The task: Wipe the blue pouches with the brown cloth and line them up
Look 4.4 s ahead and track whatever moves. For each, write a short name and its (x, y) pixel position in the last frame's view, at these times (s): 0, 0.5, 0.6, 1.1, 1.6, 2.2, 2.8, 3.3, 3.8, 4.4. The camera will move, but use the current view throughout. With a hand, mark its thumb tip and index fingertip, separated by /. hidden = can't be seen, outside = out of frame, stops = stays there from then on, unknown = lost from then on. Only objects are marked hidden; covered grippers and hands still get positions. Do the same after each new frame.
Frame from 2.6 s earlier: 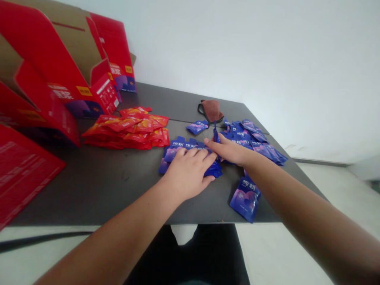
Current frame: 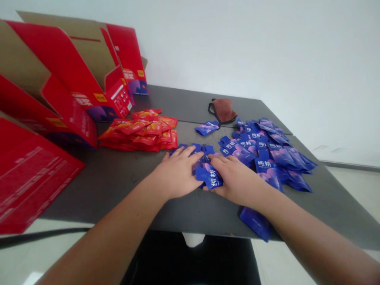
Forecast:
stack of blue pouches: (199, 161) (199, 161) (199, 161) (199, 161) (199, 161) (199, 161) (199, 161) (199, 165) (203, 159) (201, 150)
blue pouch: (210, 177) (218, 169) (217, 169) (223, 152) (217, 132) (234, 166) (220, 165) (217, 169) hidden hidden
left hand: (202, 176)/(203, 153) (203, 155)/(201, 144) (202, 155)/(201, 146) (200, 193)/(201, 157) (206, 181)/(204, 160) (207, 180)/(205, 159) (205, 180)/(204, 159) (204, 189)/(202, 157) (209, 179)/(207, 154) (203, 169)/(203, 142)
right hand: (207, 187)/(206, 167) (208, 186)/(209, 158) (208, 186)/(210, 158) (206, 162)/(212, 149) (202, 143)/(211, 139) (221, 175)/(230, 163) (220, 156)/(221, 148) (210, 192)/(207, 159) (212, 181)/(208, 154) (203, 171)/(203, 143)

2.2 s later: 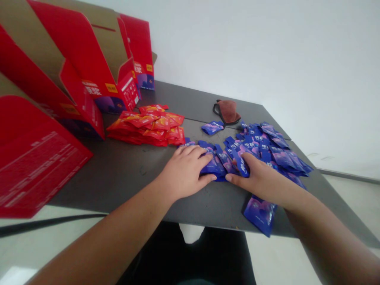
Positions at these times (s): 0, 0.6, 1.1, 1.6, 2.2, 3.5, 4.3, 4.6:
stack of blue pouches: (212, 161) (212, 161) (209, 162) (210, 156) (209, 147) (214, 141) stops
blue pouch: (240, 165) (226, 164) (224, 167) hidden hidden hidden hidden hidden
blue pouch: (260, 213) (260, 213) (260, 213) (260, 213) (260, 213) (232, 215) (206, 197) (210, 149)
blue pouch: (271, 171) (271, 171) (271, 171) (271, 171) (271, 171) (267, 174) (230, 202) (253, 164)
left hand: (215, 176)/(213, 156) (213, 176)/(213, 157) (211, 185)/(210, 154) (216, 176)/(214, 152) (208, 166)/(210, 141) (233, 242)/(242, 212) (202, 219)/(219, 200) (200, 164)/(221, 142)
right hand: (228, 173)/(236, 162) (227, 155)/(227, 148) (217, 188)/(214, 157) (217, 178)/(215, 152) (210, 168)/(210, 141) (262, 205)/(258, 180) (234, 229)/(216, 212) (259, 184)/(247, 165)

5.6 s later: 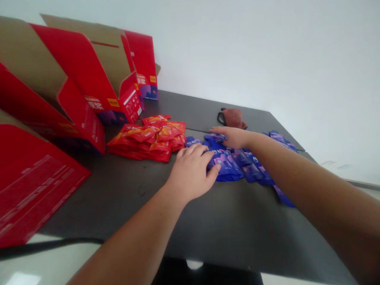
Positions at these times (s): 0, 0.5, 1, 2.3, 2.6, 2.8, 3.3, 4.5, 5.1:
blue pouch: (215, 138) (213, 132) (263, 162) (239, 213) (237, 214) (224, 205) (203, 214) (191, 221) (195, 214)
blue pouch: hidden hidden hidden (249, 153) (266, 174) (246, 206) (222, 225) (201, 225) (206, 219)
blue pouch: hidden hidden hidden hidden hidden hidden (255, 175) (250, 171) (242, 225)
left hand: (218, 165)/(215, 155) (211, 152)/(209, 152) (210, 162)/(218, 161) (249, 243)/(260, 224) (240, 240)/(265, 199) (261, 270)/(265, 208) (240, 280)/(233, 233) (210, 266)/(214, 239) (221, 266)/(221, 214)
right hand: (224, 142)/(210, 132) (219, 134)/(214, 133) (257, 164)/(248, 150) (244, 149)/(252, 151) (264, 167)/(272, 172) (253, 209)/(245, 201) (254, 188)/(245, 174) (260, 184)/(245, 172) (262, 260)/(244, 243)

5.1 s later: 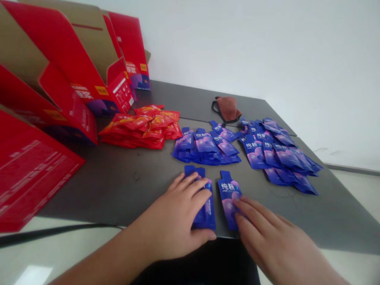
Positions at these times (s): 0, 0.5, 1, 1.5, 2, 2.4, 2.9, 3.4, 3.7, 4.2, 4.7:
blue pouch: (232, 201) (217, 197) (220, 195) (215, 196) stops
blue pouch: (277, 176) (277, 176) (277, 176) (277, 176) (277, 176) (278, 176) (281, 177) (287, 193) (229, 198) (228, 194) (237, 202)
left hand: (212, 237)/(212, 194) (208, 227)/(210, 189) (203, 231)/(207, 192) (208, 229)/(207, 186) (212, 233)/(221, 195) (210, 227)/(220, 197) (208, 224)/(220, 196) (205, 222)/(205, 179) (204, 224)/(205, 179) (229, 245)/(234, 203) (227, 234)/(242, 200)
right hand: (249, 228)/(233, 216) (219, 225)/(210, 201) (229, 221)/(224, 210) (222, 225)/(213, 212) (262, 185)/(263, 171) (277, 184)/(278, 168) (278, 183)/(272, 172) (303, 216)/(291, 205) (236, 223)/(229, 218) (223, 243)/(219, 201) (297, 141)/(304, 129)

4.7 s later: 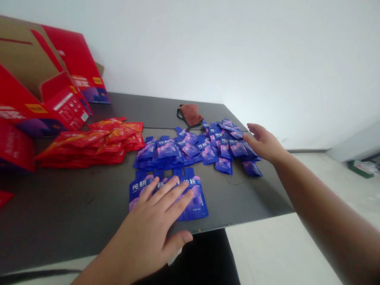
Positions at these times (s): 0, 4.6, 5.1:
bunch of blue pouches: hidden (268, 144) (251, 186)
left hand: (187, 230)/(197, 194) (222, 201)/(216, 188) (268, 203)/(236, 166)
right hand: (242, 135)/(246, 125) (264, 135)/(265, 126) (234, 199)/(247, 165)

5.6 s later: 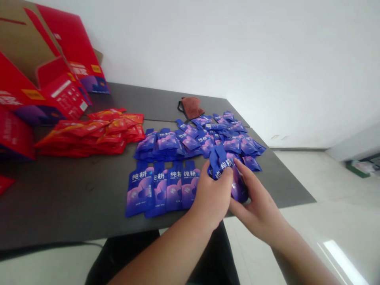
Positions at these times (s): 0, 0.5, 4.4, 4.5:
bunch of blue pouches: (227, 174) (196, 203) (167, 233) (170, 228)
left hand: (231, 166)/(228, 158) (197, 188)/(189, 175) unknown
right hand: (225, 198)/(235, 162) (206, 221)/(210, 176) (181, 225)/(190, 234) (185, 214)/(193, 226)

